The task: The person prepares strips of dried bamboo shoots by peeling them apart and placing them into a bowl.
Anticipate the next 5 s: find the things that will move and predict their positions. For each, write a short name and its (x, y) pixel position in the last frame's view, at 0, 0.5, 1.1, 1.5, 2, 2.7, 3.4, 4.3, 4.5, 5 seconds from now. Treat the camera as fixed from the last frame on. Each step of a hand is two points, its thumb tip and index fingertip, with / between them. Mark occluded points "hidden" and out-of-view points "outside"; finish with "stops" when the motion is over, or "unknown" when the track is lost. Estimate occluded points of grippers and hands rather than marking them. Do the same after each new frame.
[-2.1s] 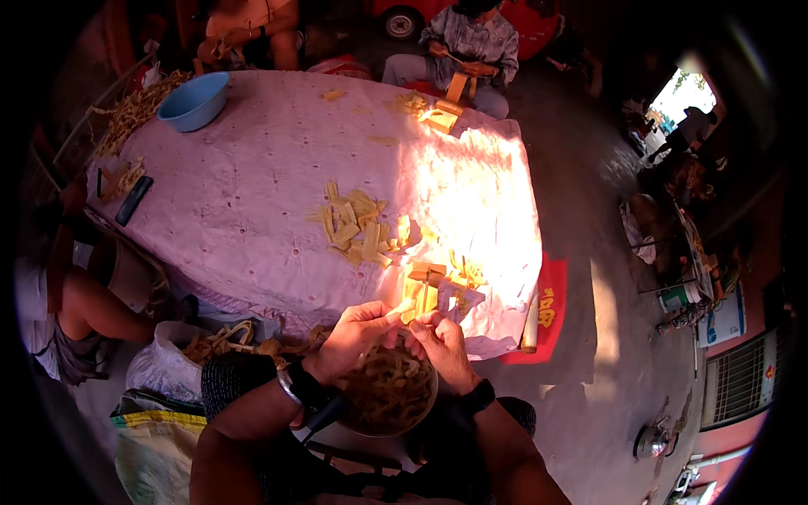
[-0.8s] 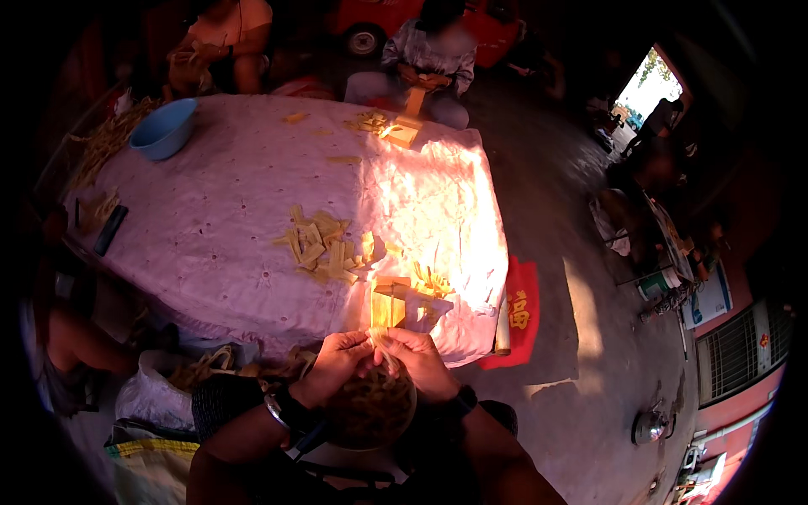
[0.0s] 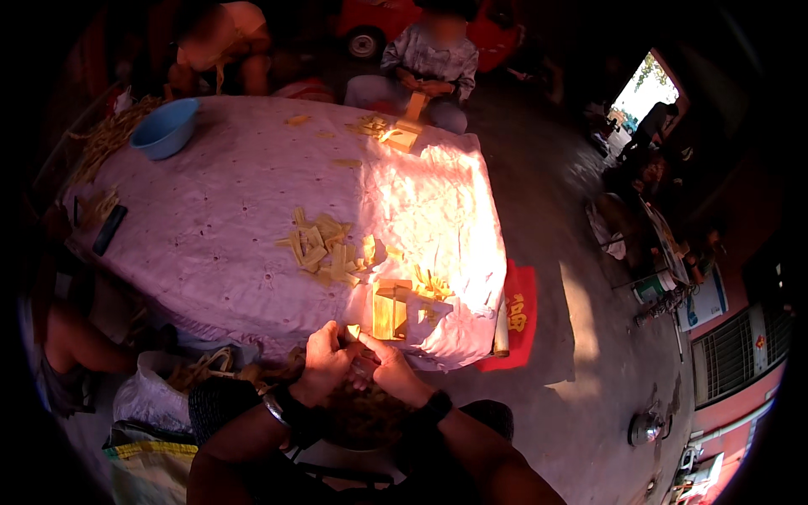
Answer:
short folded bamboo shoot strip: (353, 333) (365, 345) (370, 348) (370, 356) (371, 356) (380, 355) (391, 353) (380, 346) (382, 350) (389, 356)
left hand: (363, 344)/(349, 344) (366, 344)/(361, 343) (372, 355)/(366, 351) (375, 364)/(371, 360) (365, 353)/(373, 355) (377, 355)/(379, 370) (366, 358)/(371, 357) (373, 356)/(372, 368) (369, 362)/(369, 372) (367, 352)/(367, 364)
right hand: (359, 363)/(351, 333) (378, 351)/(372, 342) (379, 357)/(376, 341) (382, 365)/(380, 358) (374, 366)/(384, 371) (388, 351)/(388, 369) (377, 358)/(380, 353) (384, 360)/(385, 356) (381, 367)/(385, 359) (379, 359)/(384, 352)

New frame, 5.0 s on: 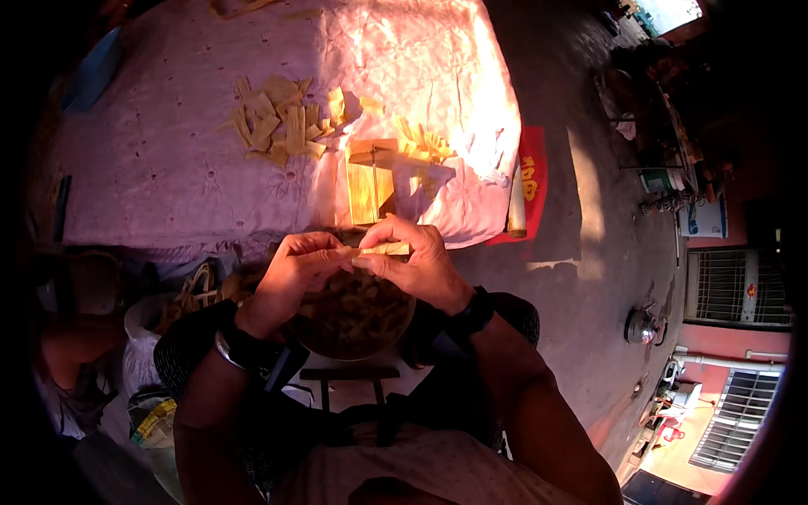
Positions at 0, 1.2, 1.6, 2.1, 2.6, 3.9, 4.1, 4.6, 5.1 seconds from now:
short folded bamboo shoot strip: (379, 250) (379, 190) (374, 243) hidden hidden hidden hidden hidden hidden
long pale bamboo shoot strip: hidden hidden hidden hidden (337, 262) (310, 249) (340, 290) (370, 278) (367, 264)
left hand: (349, 247)/(351, 264) (360, 187)/(354, 193) (362, 235)/(342, 246) (293, 221)/(301, 250) (309, 233)/(311, 255) (126, 197)/(136, 203) (288, 223)/(286, 217) (374, 271)/(377, 274) (374, 287)/(374, 280)
right hand: (366, 256)/(372, 245) (397, 193)/(405, 191) (386, 254)/(393, 253) (349, 269)/(344, 260) (357, 261)/(353, 256) (456, 274)/(454, 262) (400, 300)/(405, 296) (390, 284)/(381, 271) (388, 260)/(390, 268)

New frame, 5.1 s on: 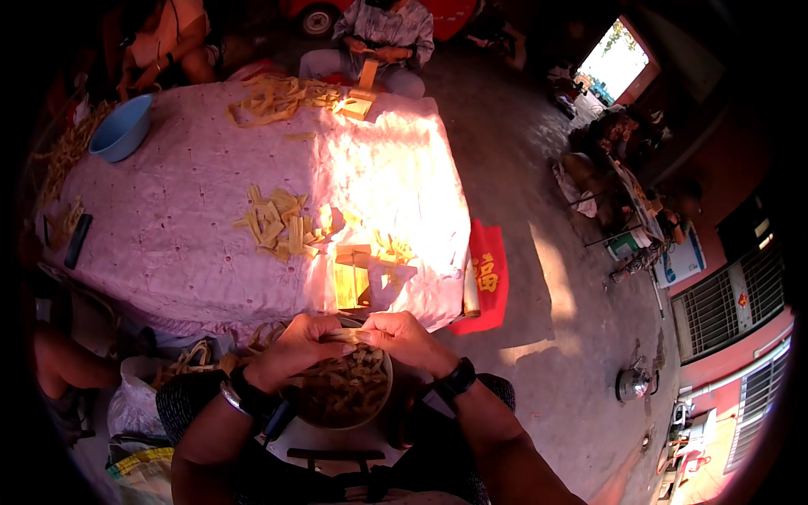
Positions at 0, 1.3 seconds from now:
long pale bamboo shoot strip: (346, 337) (328, 311)
left hand: (352, 353)/(351, 348) (325, 305)/(324, 307)
right hand: (362, 334)/(364, 342) (338, 327)/(339, 297)

